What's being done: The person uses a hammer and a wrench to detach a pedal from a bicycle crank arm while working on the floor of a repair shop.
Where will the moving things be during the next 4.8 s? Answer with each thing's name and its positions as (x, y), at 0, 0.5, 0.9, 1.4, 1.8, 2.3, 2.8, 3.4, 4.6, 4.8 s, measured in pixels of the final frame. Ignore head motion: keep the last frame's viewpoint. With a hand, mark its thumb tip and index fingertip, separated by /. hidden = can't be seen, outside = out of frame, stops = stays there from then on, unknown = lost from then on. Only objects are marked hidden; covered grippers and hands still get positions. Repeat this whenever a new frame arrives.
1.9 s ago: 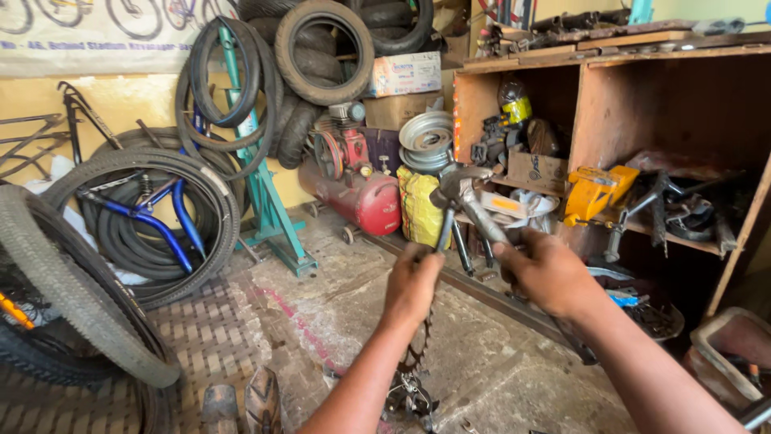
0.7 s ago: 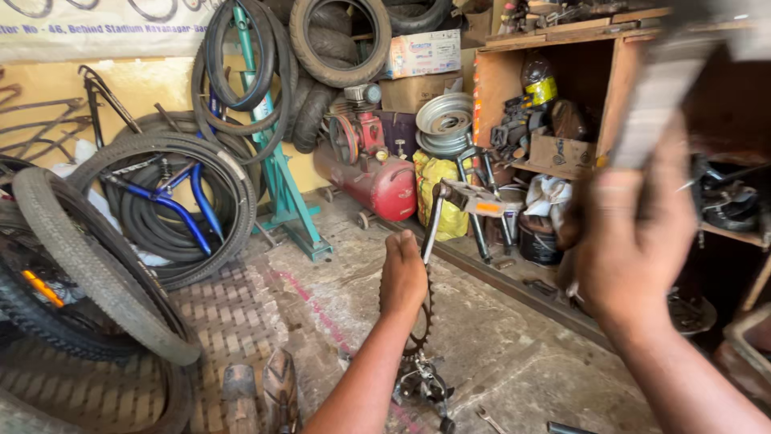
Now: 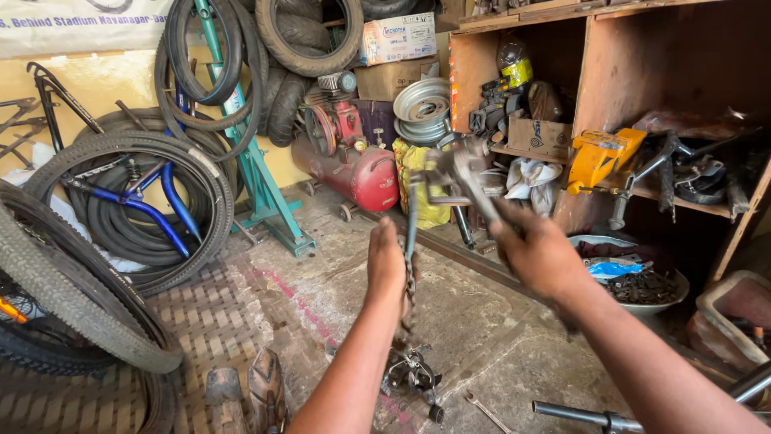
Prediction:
steel claw hammer: (496, 219) (483, 222) (546, 170) (518, 341) (489, 413) (484, 415) outside stops
open-ended wrench: (489, 415) (489, 415) (489, 415) (489, 415) (489, 415) (483, 402) (476, 425) outside (481, 364) (494, 313)
crank arm with chainring and pedal: (411, 241) (410, 236) (412, 239) (408, 254) (410, 269) (413, 280) (411, 282) (407, 276) stops
left hand: (390, 216)/(397, 219) (385, 225)/(399, 233) (391, 231)/(399, 233) (400, 236)/(403, 258) (406, 258)/(400, 269) (408, 277)/(404, 282) (407, 271)/(404, 281) (405, 277)/(397, 280) (398, 275)/(394, 278) (399, 274)/(394, 279)
right hand: (491, 228)/(493, 206) (485, 229)/(489, 200) (527, 202)/(538, 175) (525, 341)/(539, 330) outside outside/(510, 425) outside/(490, 428) outside (481, 357)/(480, 362) (492, 287)/(490, 289)

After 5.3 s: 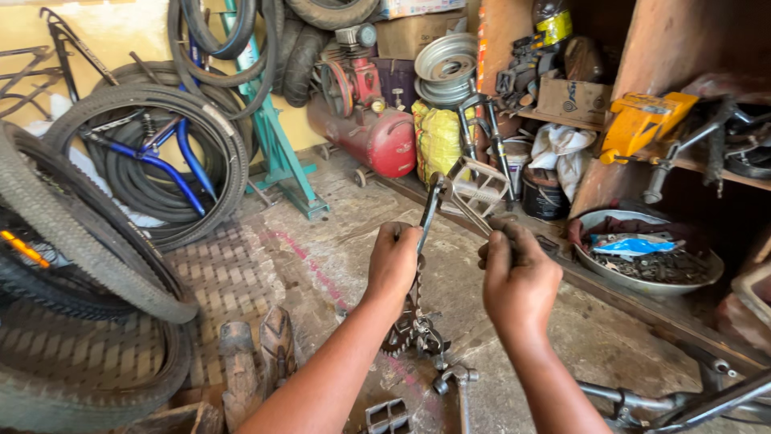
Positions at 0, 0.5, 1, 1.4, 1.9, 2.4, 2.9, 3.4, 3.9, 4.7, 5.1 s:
open-ended wrench: (473, 217) (497, 221) (513, 226) (505, 225) (483, 229) (459, 233) (447, 269) (507, 180) (495, 203) (459, 321) (431, 306)
crank arm with chainring and pedal: (423, 231) (468, 239) (494, 250) (489, 246) (463, 253) (451, 263) (431, 237) (451, 224) (460, 231) (446, 362) (433, 362)
left hand: (416, 229)/(413, 237) (466, 238)/(450, 240) (484, 255)/(452, 238) (489, 254)/(445, 248) (452, 266)/(442, 281) (450, 232)/(454, 239) (430, 211)/(444, 216) (444, 229)/(438, 215) (454, 236)/(455, 230) (443, 333)/(453, 329) (439, 308)/(436, 307)
right hand: (501, 235)/(498, 223) (493, 237)/(486, 237) (519, 229)/(489, 241) (507, 229)/(480, 245) (484, 232)/(473, 246) (463, 252)/(462, 245) (457, 297)/(443, 299) (535, 182)/(527, 167) (533, 194)/(510, 179) (464, 309)/(468, 304) (418, 287)/(418, 279)

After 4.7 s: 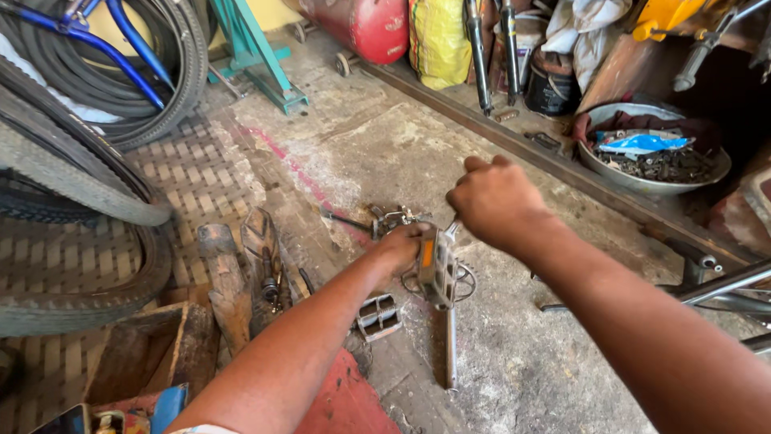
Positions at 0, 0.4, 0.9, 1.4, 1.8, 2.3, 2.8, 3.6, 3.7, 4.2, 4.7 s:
steel claw hammer: (451, 338) (451, 338) (451, 338) (461, 276) (479, 163) (462, 174) (464, 166) (493, 174) (498, 172) (482, 176) (468, 165)
open-ended wrench: (454, 225) (425, 210) (364, 189) (370, 191) (417, 192) (430, 214) (443, 208) (448, 202) (452, 205) (438, 211) (439, 205)
crank arm with chainring and pedal: (436, 268) (423, 268) (398, 256) (403, 253) (424, 257) (429, 275) (435, 269) (428, 266) (429, 265) (424, 261) (419, 267)
left hand: (434, 240)/(445, 236) (432, 213)/(429, 213) (374, 207)/(370, 206) (379, 209)/(382, 209) (423, 208)/(421, 212) (461, 255)/(420, 232) (470, 250)/(436, 237) (448, 249)/(427, 233) (447, 249)/(427, 234) (450, 226)/(434, 222) (455, 210)/(432, 235)
right hand: (460, 213)/(465, 208) (411, 189)/(410, 181) (459, 307)/(470, 291) (474, 310)/(484, 305) (463, 162)/(471, 165) (432, 189)/(441, 184) (440, 178)/(453, 179) (495, 192)/(489, 193) (494, 188)/(487, 183) (474, 195)/(466, 197) (448, 195)/(447, 189)

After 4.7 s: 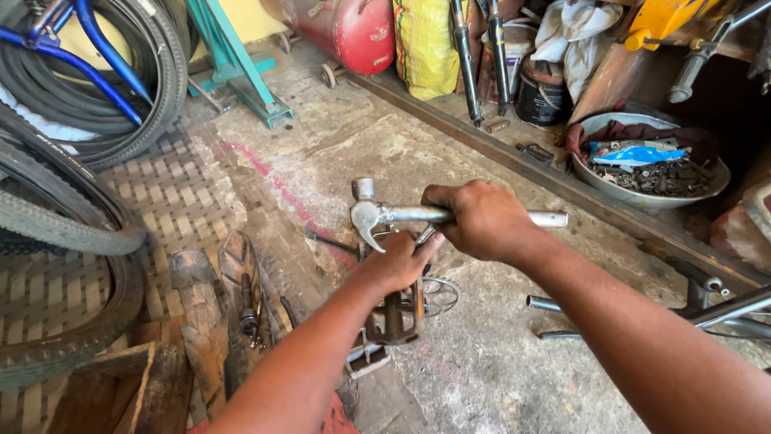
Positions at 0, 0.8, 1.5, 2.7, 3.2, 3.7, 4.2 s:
steel claw hammer: (452, 216) (502, 183) (500, 146) (523, 181) (486, 201) (498, 197) (523, 207)
open-ended wrench: (426, 234) (412, 203) (432, 199) (416, 203) (438, 225) (437, 225) (458, 235)
crank arm with chainring and pedal: (407, 301) (410, 282) (418, 278) (415, 285) (414, 285) (409, 290) (430, 293)
left hand: (445, 238)/(421, 264) (413, 218)/(417, 204) (429, 212)/(427, 203) (420, 212)/(415, 218) (451, 243)/(431, 219) (442, 257)/(393, 226) (472, 271)/(413, 220)
right hand: (435, 225)/(435, 218) (467, 170)/(475, 173) (484, 163)/(478, 144) (485, 174)/(501, 165) (457, 207)/(468, 199) (465, 208)/(482, 198) (482, 215)/(498, 206)

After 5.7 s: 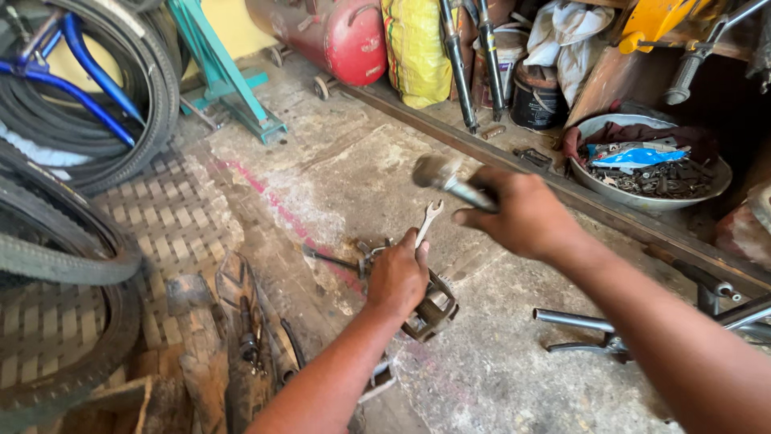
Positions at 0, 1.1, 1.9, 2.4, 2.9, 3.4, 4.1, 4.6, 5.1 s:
steel claw hammer: (500, 211) (499, 199) (532, 183) (557, 116) (562, 163) (556, 172) (560, 157) (589, 308) (519, 349)
open-ended wrench: (423, 231) (471, 228) (459, 224) (479, 231) (482, 231) (485, 239) (483, 242) (470, 238) (464, 240)
crank arm with chainring and pedal: (426, 304) (488, 296) (436, 303) (444, 307) (447, 308) (444, 312) (441, 310) (437, 311) (432, 313)
left hand: (427, 243)/(419, 235) (473, 236)/(477, 242) (463, 232)/(449, 225) (480, 239)/(468, 235) (481, 242)/(472, 238) (481, 245)/(473, 239) (480, 247)/(472, 240) (476, 247)/(459, 236) (468, 248)/(451, 238)
right hand: (457, 221)/(471, 195) (471, 206)/(485, 184) (511, 209)/(501, 179) (540, 145)/(540, 125) (539, 151)/(548, 164) (525, 181)/(522, 168) (533, 172)/(532, 152) (534, 270)/(542, 265) (506, 343)/(510, 338)

